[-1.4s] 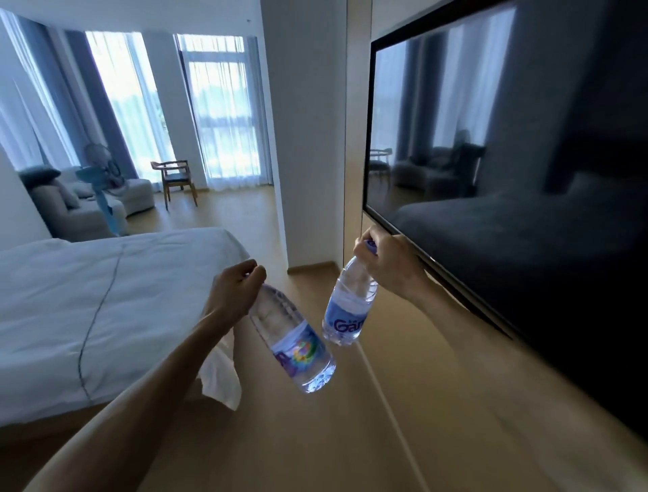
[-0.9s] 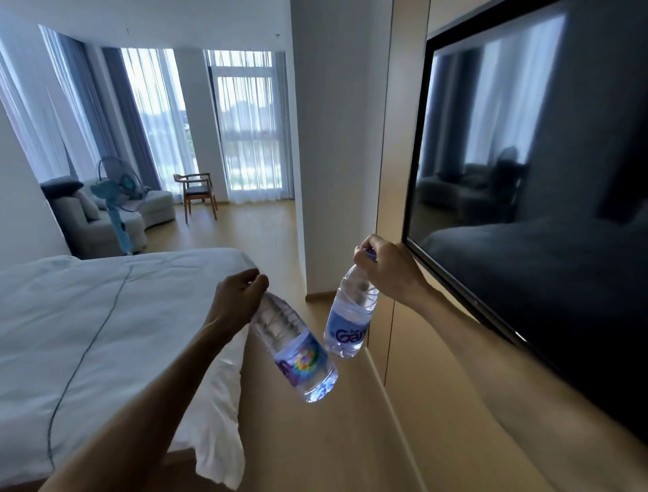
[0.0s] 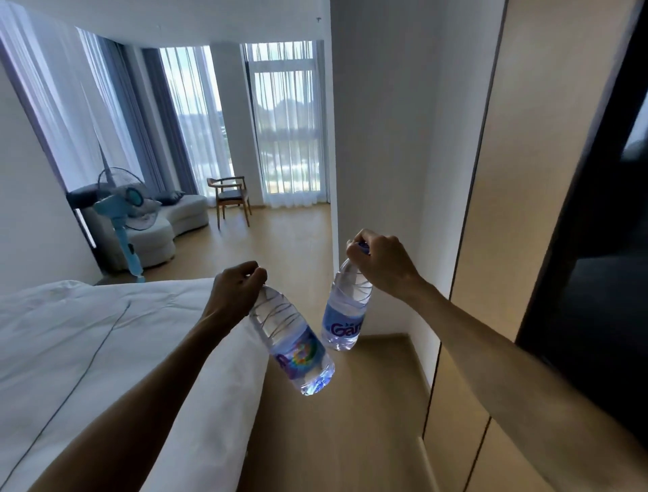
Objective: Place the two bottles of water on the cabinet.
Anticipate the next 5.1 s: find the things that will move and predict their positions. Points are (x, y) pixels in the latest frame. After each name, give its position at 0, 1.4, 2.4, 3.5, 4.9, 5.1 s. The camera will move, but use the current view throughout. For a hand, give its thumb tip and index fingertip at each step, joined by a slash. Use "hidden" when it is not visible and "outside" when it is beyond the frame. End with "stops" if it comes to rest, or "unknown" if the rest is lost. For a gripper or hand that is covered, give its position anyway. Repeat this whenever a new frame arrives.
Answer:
water bottle with colorful label: (292, 340) (269, 199) (267, 177) (285, 163) (331, 156) (339, 155)
water bottle with blue label: (347, 302) (290, 183) (283, 169) (297, 156) (341, 154) (347, 155)
left hand: (262, 269)/(261, 288) (259, 172)/(258, 179) (261, 159)/(260, 163) (280, 150)/(280, 153) (332, 146)/(330, 148) (342, 147)/(339, 148)
right hand: (351, 243)/(354, 251) (288, 160)/(291, 163) (284, 153)/(285, 156) (297, 144)/(298, 147) (345, 146)/(345, 148) (352, 147)/(351, 149)

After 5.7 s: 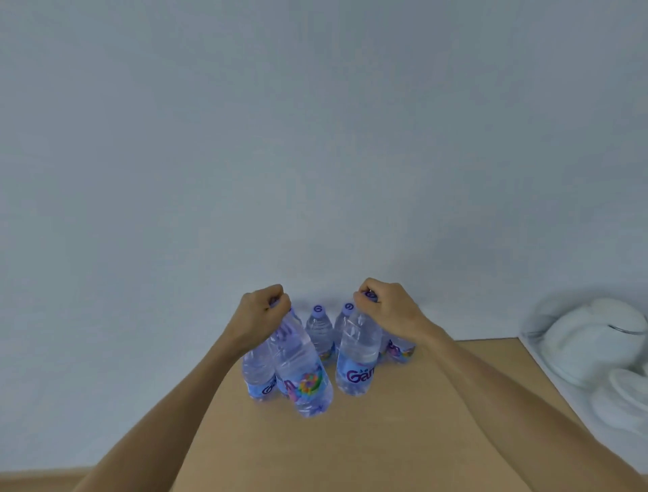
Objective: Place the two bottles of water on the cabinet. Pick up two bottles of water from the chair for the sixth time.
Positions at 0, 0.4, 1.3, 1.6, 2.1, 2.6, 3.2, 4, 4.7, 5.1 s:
water bottle with colorful label: (299, 363) (322, 358) (325, 366) (325, 364) (322, 364) (322, 364) hidden hidden hidden hidden
water bottle with blue label: (359, 349) (369, 358) (356, 363) (355, 363) (354, 363) (354, 363) hidden hidden hidden hidden
left hand: (281, 299)/(267, 309) (318, 319)/(310, 327) (333, 346)/(323, 337) (326, 351)/(323, 335) (328, 346)/(325, 331) (383, 299)/(388, 290) outside unknown
right hand: (357, 295)/(363, 305) (366, 315)/(373, 321) (347, 342)/(354, 336) (350, 346)/(355, 337) (349, 345)/(355, 332) (447, 337)/(456, 326) outside unknown

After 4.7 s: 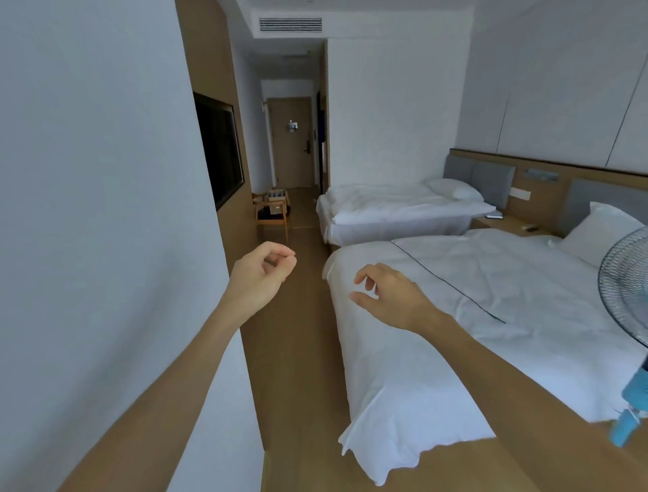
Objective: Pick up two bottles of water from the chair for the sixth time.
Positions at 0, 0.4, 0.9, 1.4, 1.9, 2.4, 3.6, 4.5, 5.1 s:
left hand: (292, 257)/(295, 253) (311, 207)/(312, 205) (304, 191)/(304, 189) (290, 176)/(290, 174) (290, 171)/(290, 168) (284, 168)/(284, 166) (275, 161)/(275, 159) (277, 163)/(277, 162) (282, 168)/(281, 167)
right hand: (350, 292)/(356, 284) (346, 235)/(349, 229) (330, 213)/(332, 209) (312, 193)/(315, 191) (308, 180)/(310, 179) (301, 177)/(302, 175) (285, 167)/(286, 164) (286, 169)/(287, 167) (289, 169)/(289, 169)

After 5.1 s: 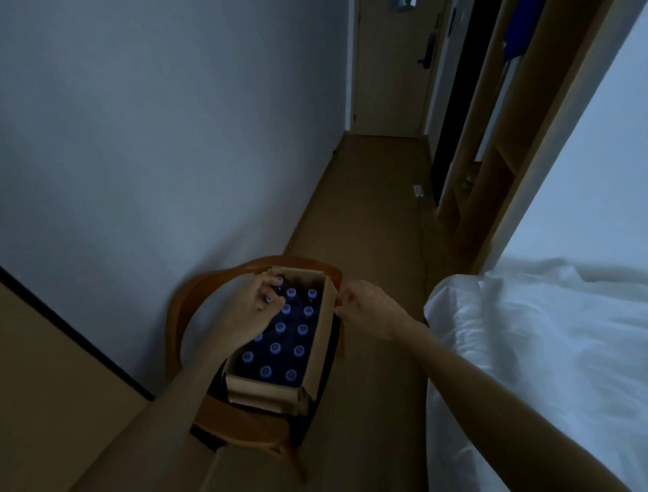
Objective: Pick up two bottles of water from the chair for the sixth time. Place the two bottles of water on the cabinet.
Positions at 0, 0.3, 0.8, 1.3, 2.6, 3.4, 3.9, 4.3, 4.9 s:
water bottle with blue label: (292, 296) (292, 296) (292, 296) (292, 296) (292, 290) (271, 282) (233, 369) outside hidden
water bottle with blue label: (312, 297) (312, 297) (312, 297) (312, 297) (313, 288) (290, 271) (236, 298) (156, 470) hidden
left hand: (284, 297)/(283, 283) (288, 276)/(286, 266) (274, 271)/(271, 270) (273, 284)/(271, 280) (297, 284)/(289, 287) (257, 278)/(252, 284) (202, 375)/(203, 388) outside unknown
right hand: (333, 306)/(335, 299) (330, 282)/(329, 277) (314, 267)/(315, 265) (309, 281)/(308, 280) (313, 288)/(307, 285) (278, 263)/(277, 262) (214, 282)/(214, 278) outside/(79, 458) unknown

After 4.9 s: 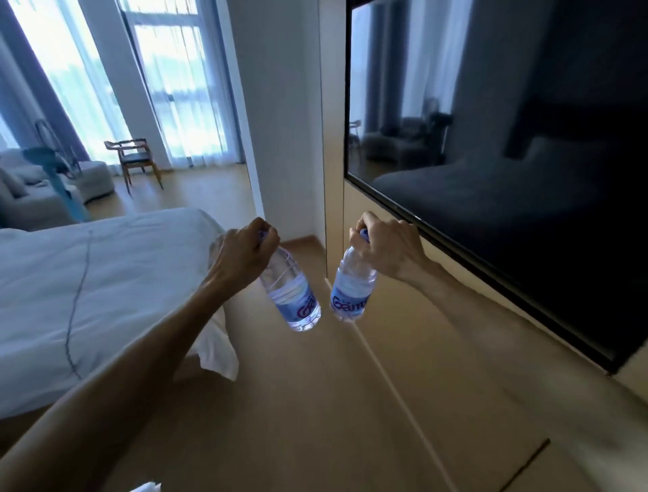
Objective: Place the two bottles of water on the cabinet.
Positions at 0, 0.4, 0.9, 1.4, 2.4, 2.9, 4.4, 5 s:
water bottle with blue label: (290, 287) (240, 217) (215, 171) (211, 150) (190, 133) (193, 125) (186, 116) (201, 115)
water bottle with blue label: (353, 281) (290, 212) (251, 172) (240, 150) (211, 133) (211, 124) (200, 116) (213, 115)
left hand: (267, 228)/(266, 234) (214, 174)/(214, 182) (197, 139)/(196, 145) (196, 125)/(195, 130) (181, 116)/(181, 119) (185, 109)/(185, 113) (181, 103)/(180, 106) (196, 105)/(196, 107)
right hand: (353, 230)/(362, 234) (288, 170)/(293, 172) (250, 141)/(255, 144) (234, 124)/(238, 127) (207, 115)/(211, 117) (207, 110)/(210, 112) (198, 105)/(200, 107) (212, 106)/(215, 108)

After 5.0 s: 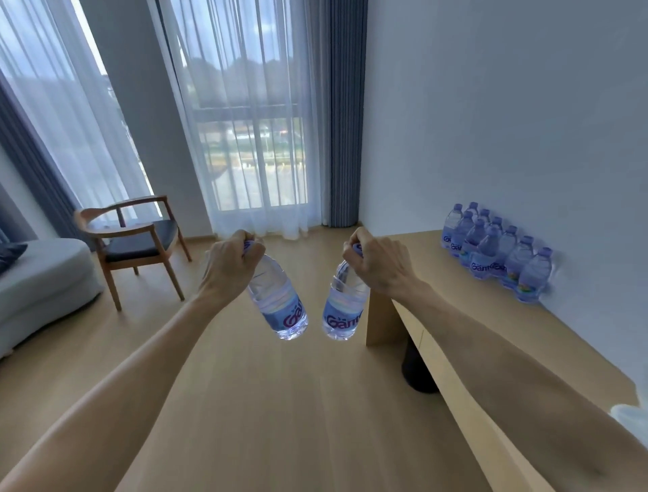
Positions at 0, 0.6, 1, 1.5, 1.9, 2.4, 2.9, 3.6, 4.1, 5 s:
water bottle with blue label: (275, 295) (351, 217) (405, 217) (460, 228) (490, 241) (495, 248) (493, 249) (492, 239) stops
water bottle with blue label: (346, 297) (395, 225) (440, 232) (489, 245) (512, 252) (508, 252) stops
left hand: (255, 240)/(253, 251) (346, 181)/(343, 190) (404, 187)/(401, 194) (469, 209)/(458, 208) (506, 232)/(502, 232) (513, 244)/(515, 244) (511, 247)/(517, 241) (472, 197)/(473, 197) (471, 208)/(470, 206) (470, 207)/(477, 206)
right hand: (348, 242)/(357, 249) (404, 196)/(410, 202) (456, 209)/(459, 216) (510, 232)/(513, 238) (532, 243)/(536, 249) (518, 249)/(529, 250) (506, 247)/(524, 253) (494, 212)/(496, 217) (480, 213)/(486, 210) (480, 216)/(487, 212)

